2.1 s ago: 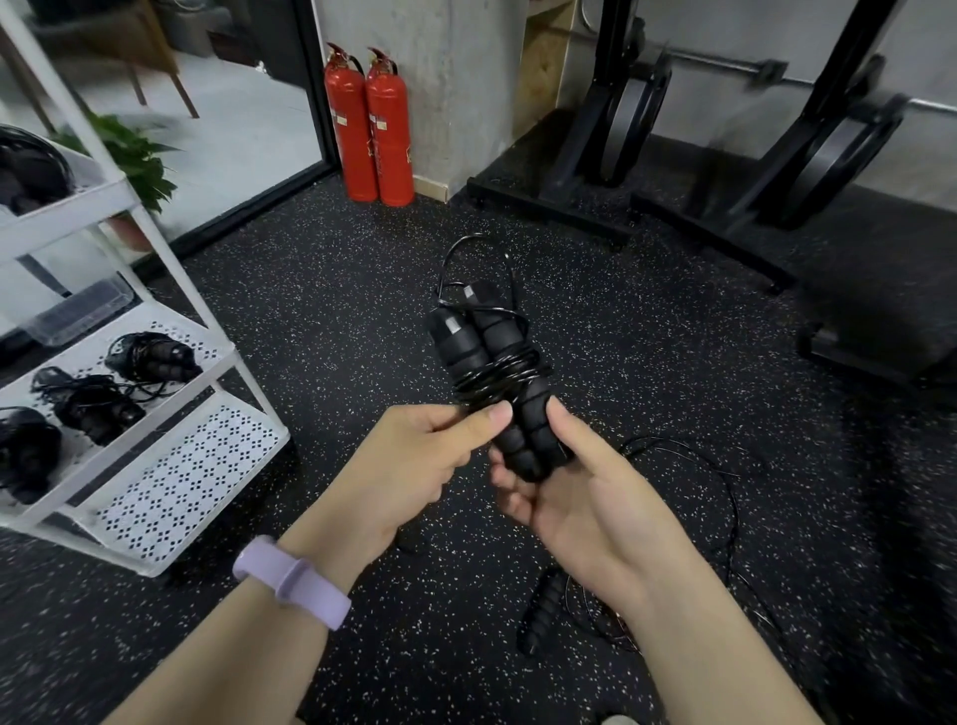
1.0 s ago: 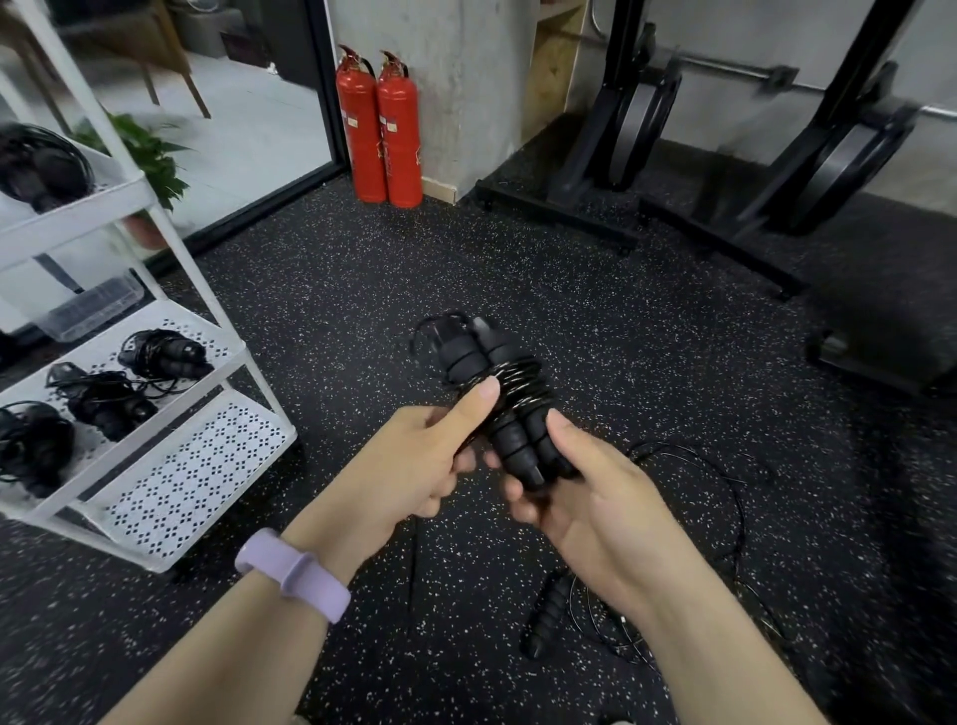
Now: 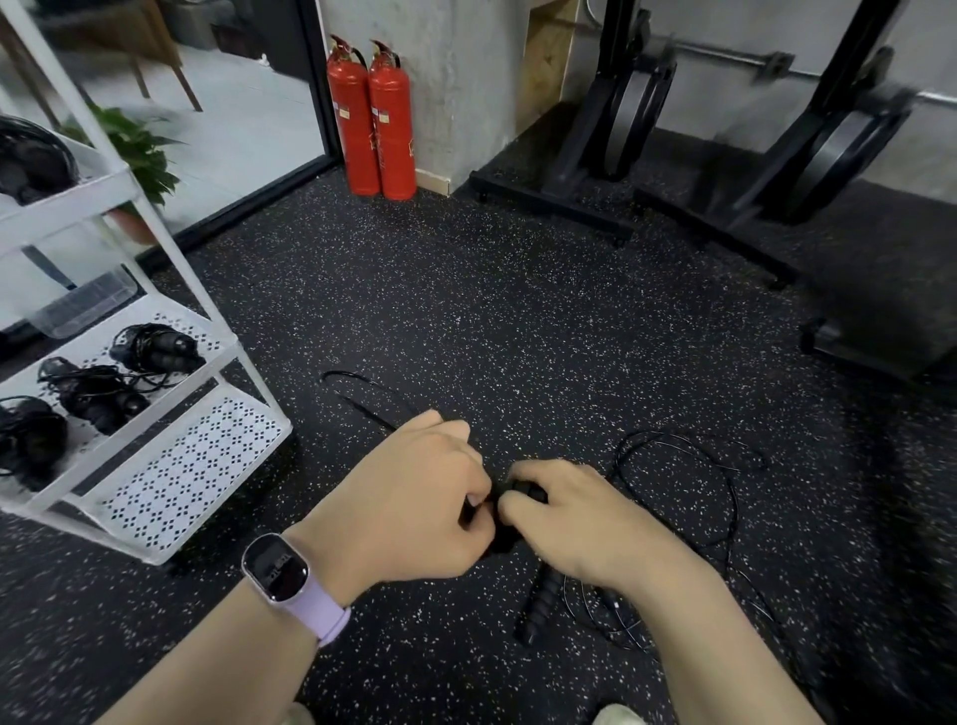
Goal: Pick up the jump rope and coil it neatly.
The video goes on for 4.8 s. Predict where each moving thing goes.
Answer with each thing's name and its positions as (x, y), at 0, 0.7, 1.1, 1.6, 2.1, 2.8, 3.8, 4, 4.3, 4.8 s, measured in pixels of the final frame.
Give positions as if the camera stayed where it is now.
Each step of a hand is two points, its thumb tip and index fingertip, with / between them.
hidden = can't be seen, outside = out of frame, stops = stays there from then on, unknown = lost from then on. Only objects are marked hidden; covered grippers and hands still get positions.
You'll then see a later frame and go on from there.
black jump rope: (496, 511) (493, 574) (503, 499) (544, 392) (489, 412) (503, 428) (527, 464) (529, 473) (528, 485) (532, 473)
left hand: (491, 498)/(443, 517) (519, 510)/(500, 509) (489, 479)/(477, 490) (468, 435)/(482, 457) (453, 377)/(475, 406) (495, 406)/(494, 416) (516, 449)/(535, 435) (518, 456)/(536, 445) (517, 473)/(530, 461) (512, 467)/(518, 462)
right hand: (502, 498)/(516, 523) (510, 494)/(535, 529) (544, 430)/(557, 463) (602, 391)/(541, 411) (527, 404)/(526, 449) (533, 420)/(549, 468) (533, 390)/(488, 448) (531, 392)/(486, 455) (525, 401)/(469, 470) (544, 426)/(495, 461)

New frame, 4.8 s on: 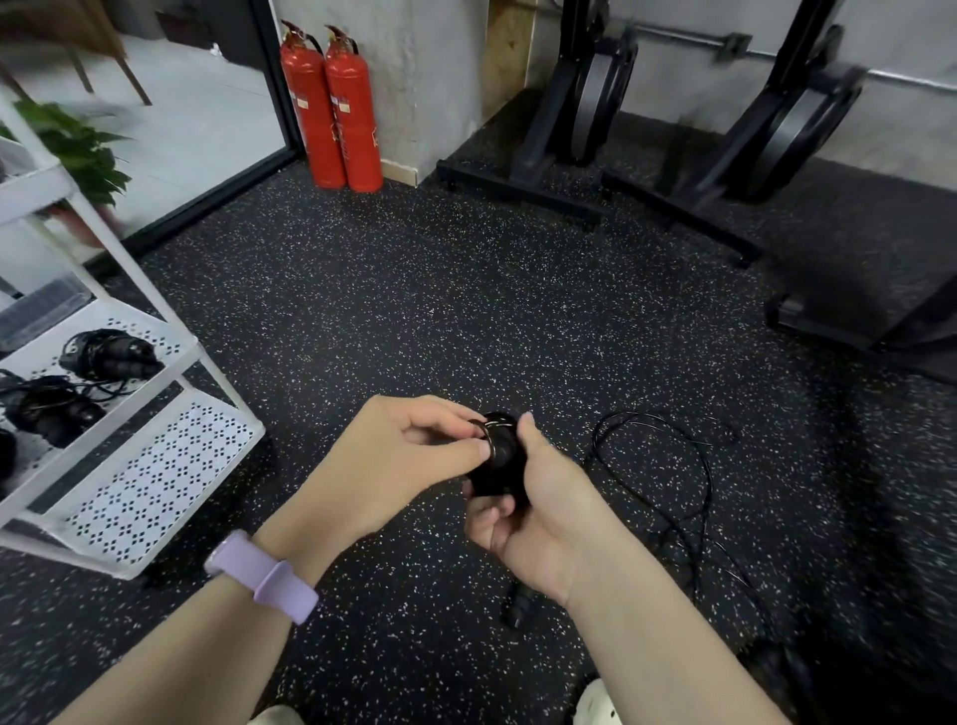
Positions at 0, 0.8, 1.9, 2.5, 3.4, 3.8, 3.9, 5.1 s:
black jump rope: (499, 457) (472, 456) (453, 430) (460, 421) (470, 427) (479, 412) (479, 407) (441, 390)
left hand: (478, 453)/(484, 447) (460, 415)/(436, 427) (432, 349)/(475, 396) (428, 376)/(437, 422) (449, 357)/(474, 378) (449, 386)/(484, 397) (445, 381)/(472, 391) (405, 348)/(442, 381)
right hand: (511, 411)/(464, 449) (473, 421)/(435, 458) (505, 381)/(427, 461) (502, 393)/(429, 439) (525, 376)/(454, 402) (521, 370)/(476, 369) (523, 368)/(484, 362) (450, 422)/(488, 407)

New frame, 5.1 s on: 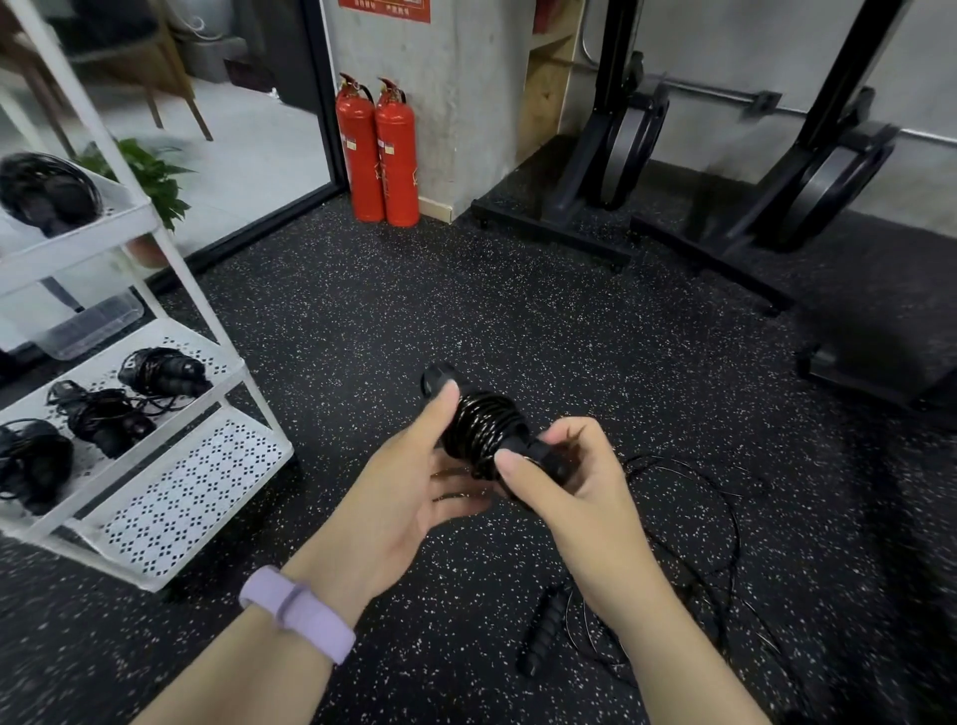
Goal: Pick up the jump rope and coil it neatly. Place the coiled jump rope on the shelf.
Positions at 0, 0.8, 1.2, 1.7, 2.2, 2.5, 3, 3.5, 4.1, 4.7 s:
black jump rope: (487, 431) (486, 460) (447, 447) (135, 351) hidden hidden hidden outside outside outside
left hand: (457, 389)/(484, 420) (464, 423)/(491, 429) (431, 409)/(458, 411) (164, 324)/(202, 331) outside unknown
right hand: (500, 464)/(531, 450) (507, 432)/(476, 436) (469, 428)/(466, 405) (216, 346)/(226, 319) outside unknown

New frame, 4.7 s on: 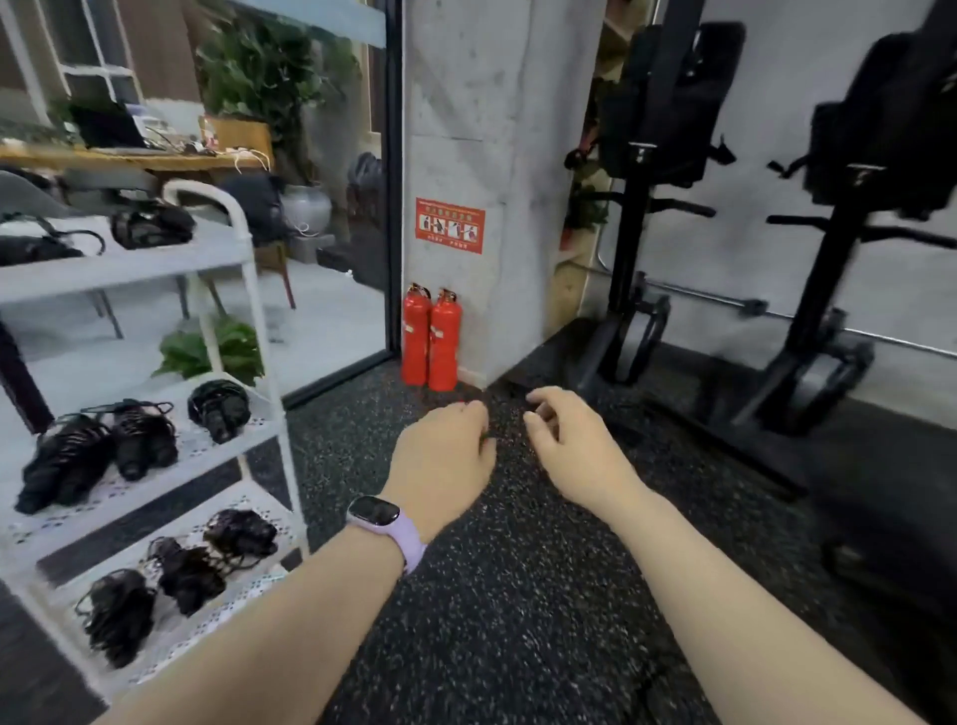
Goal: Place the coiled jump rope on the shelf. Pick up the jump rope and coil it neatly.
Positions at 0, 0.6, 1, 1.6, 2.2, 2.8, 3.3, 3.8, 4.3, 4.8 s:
left hand: (495, 434)/(483, 429) (582, 661)/(573, 658) outside outside outside outside outside (554, 685)/(566, 700) (549, 653)/(590, 688) (565, 624)/(568, 661)
right hand: (528, 413)/(525, 400) (685, 701)/(677, 689) outside outside outside outside outside outside (580, 699)/(584, 721) (586, 611)/(555, 640)

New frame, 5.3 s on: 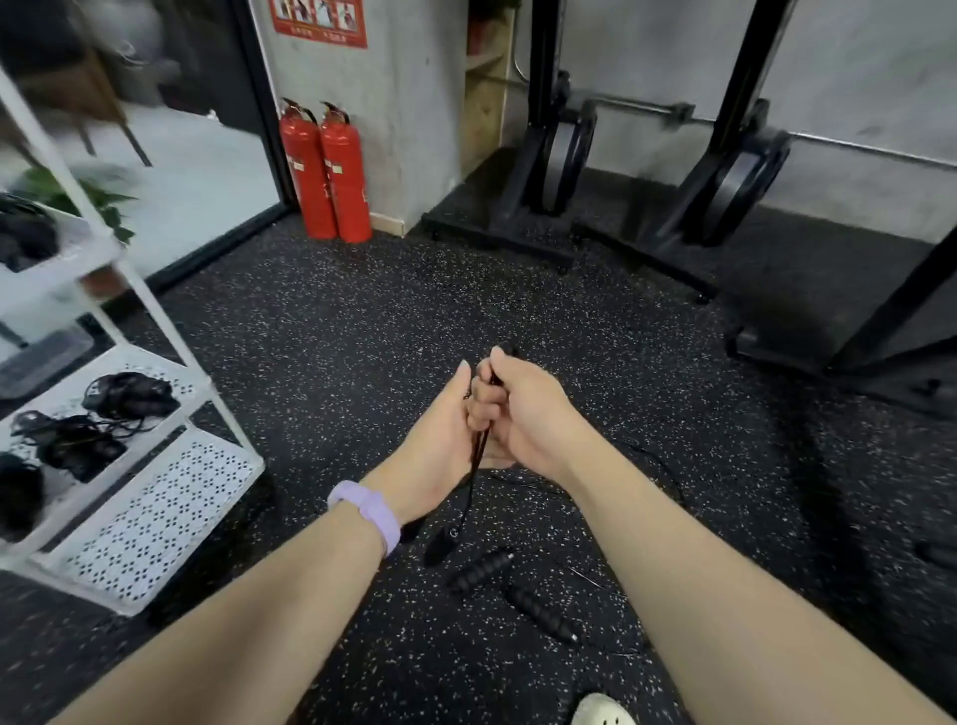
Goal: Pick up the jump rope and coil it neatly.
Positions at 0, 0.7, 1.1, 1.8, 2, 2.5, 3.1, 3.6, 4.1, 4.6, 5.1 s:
black jump rope: (453, 508) (404, 597) (449, 587) (489, 501) (494, 490) (511, 476) (487, 440) (494, 426) (450, 440) (461, 435) (476, 443)
left hand: (473, 363)/(514, 405) (377, 382)/(384, 402) (396, 369)/(438, 385) (527, 515)/(522, 505) (516, 495)/(526, 467) (533, 554)/(502, 479) (398, 378)/(406, 420) (420, 409)/(442, 450) (476, 419)/(455, 477) (472, 392)/(473, 439) (480, 401)/(489, 456)
right hand: (493, 352)/(489, 379) (407, 542)/(392, 554) (448, 506)/(452, 507) (497, 425)/(469, 456) (473, 465)/(455, 455) (484, 467)/(461, 474) (501, 438)/(433, 439) (474, 458)/(467, 436) (456, 507)/(459, 409) (486, 414)/(430, 455) (452, 458)/(442, 454)

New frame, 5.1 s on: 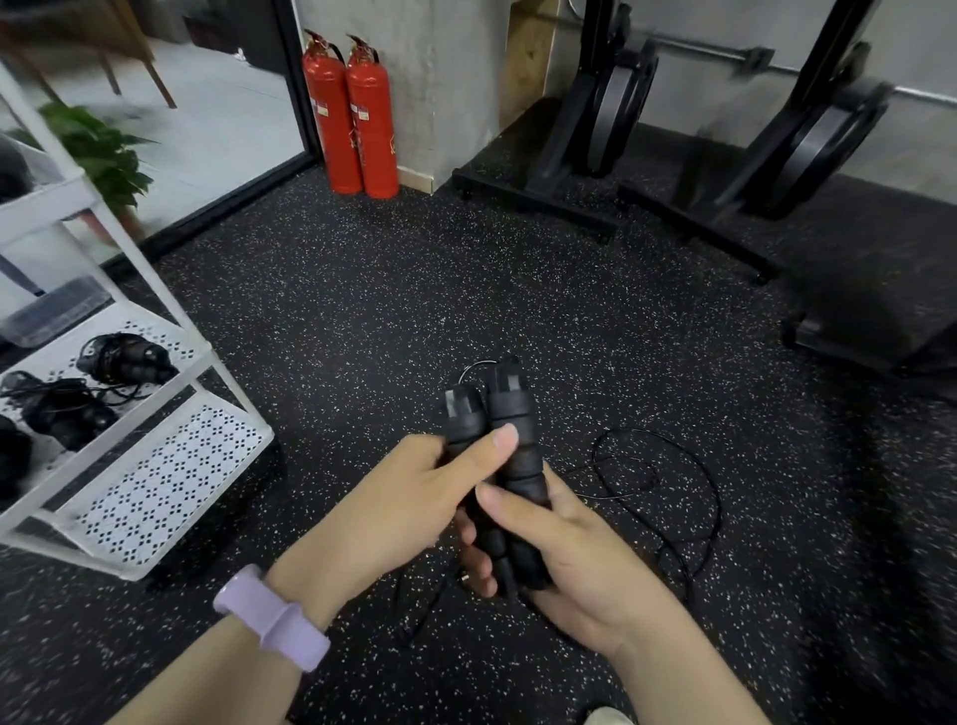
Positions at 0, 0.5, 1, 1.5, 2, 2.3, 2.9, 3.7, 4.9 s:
black jump rope: (501, 471) (504, 473) (456, 616) (502, 481) (510, 454) (514, 446) (495, 512) (465, 532) (490, 535)
left hand: (509, 421)/(515, 485) (464, 463)/(429, 499) (488, 585)/(444, 573) (446, 436)/(440, 489) (455, 437)/(453, 483) (462, 450)/(448, 507) (490, 499)/(445, 507) (484, 500)/(458, 513) (506, 511)/(475, 525)
right hand: (468, 490)/(457, 475) (483, 510)/(497, 487) (480, 674)/(486, 641) (481, 552)/(504, 563) (489, 475)/(486, 491) (507, 427)/(489, 445) (470, 546)/(485, 500) (471, 588)/(479, 574) (499, 468)/(516, 534)

